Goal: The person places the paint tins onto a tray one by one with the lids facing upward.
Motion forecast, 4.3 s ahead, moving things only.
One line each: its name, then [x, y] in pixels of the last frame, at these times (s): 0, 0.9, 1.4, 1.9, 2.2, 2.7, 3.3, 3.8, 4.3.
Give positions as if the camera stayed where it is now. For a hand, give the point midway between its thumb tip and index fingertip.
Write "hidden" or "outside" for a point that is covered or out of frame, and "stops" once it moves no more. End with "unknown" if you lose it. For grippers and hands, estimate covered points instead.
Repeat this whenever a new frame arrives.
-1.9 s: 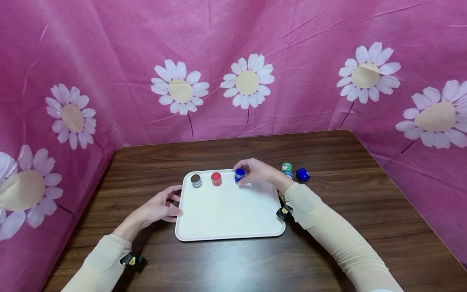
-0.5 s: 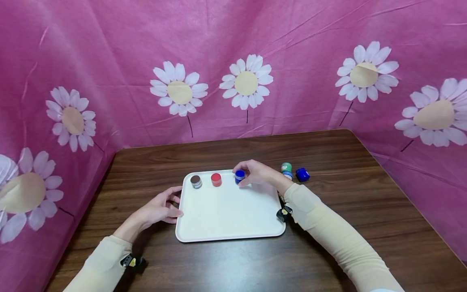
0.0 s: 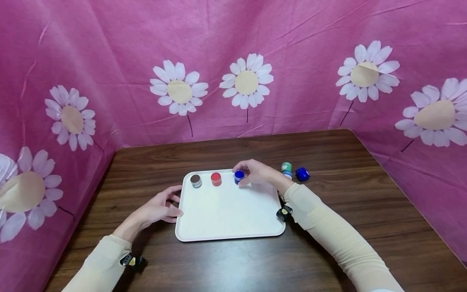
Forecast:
right hand: [240, 180] [241, 180] [246, 176] [265, 167] [283, 164] [310, 167] [312, 175] [307, 175] [307, 175]

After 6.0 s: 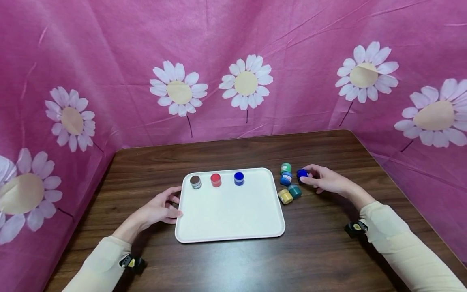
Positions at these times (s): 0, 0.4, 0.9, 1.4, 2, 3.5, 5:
dark blue paint tin: [302, 175] [303, 175] [303, 176] [305, 174] [302, 166] [293, 166] [264, 170]
right hand: [307, 176] [308, 176] [309, 176] [311, 174] [308, 166] [296, 167] [267, 171]

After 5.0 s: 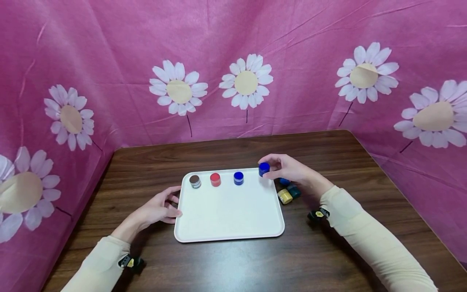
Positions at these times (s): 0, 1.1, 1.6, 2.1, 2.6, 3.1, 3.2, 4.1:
dark blue paint tin: [264, 170] [260, 173] [260, 175] stops
right hand: [267, 171] [262, 176] stops

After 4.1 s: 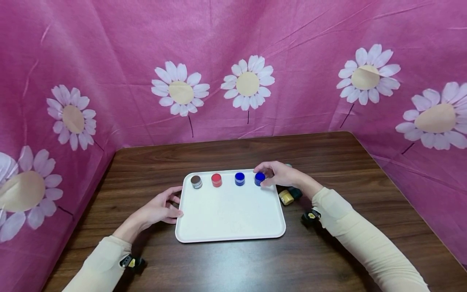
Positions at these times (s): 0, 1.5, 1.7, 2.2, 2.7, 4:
right hand: [263, 180] [293, 164] [292, 166] [290, 168] stops

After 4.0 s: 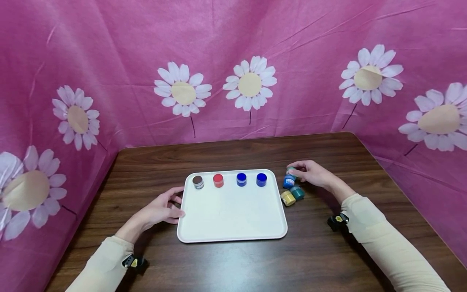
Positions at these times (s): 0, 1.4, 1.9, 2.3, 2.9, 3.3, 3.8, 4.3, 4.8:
light green paint tin: [290, 171] [295, 172] [295, 172] [294, 169] [280, 166] [260, 171] [234, 185] [210, 202] [201, 205]
right hand: [294, 170] [296, 172] [297, 174] [296, 169] [280, 166] [260, 174] [233, 189] [209, 209] [200, 212]

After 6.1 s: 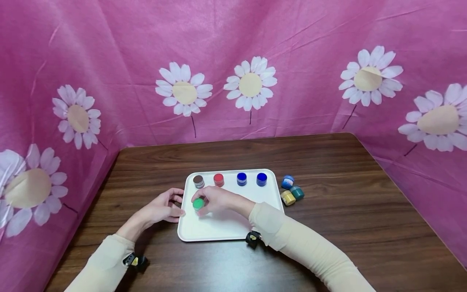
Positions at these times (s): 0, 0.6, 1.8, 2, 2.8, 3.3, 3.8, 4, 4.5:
right hand: [198, 212] [196, 211] [202, 210] [205, 207] [237, 194] [270, 180] [292, 174] [293, 178] [292, 181]

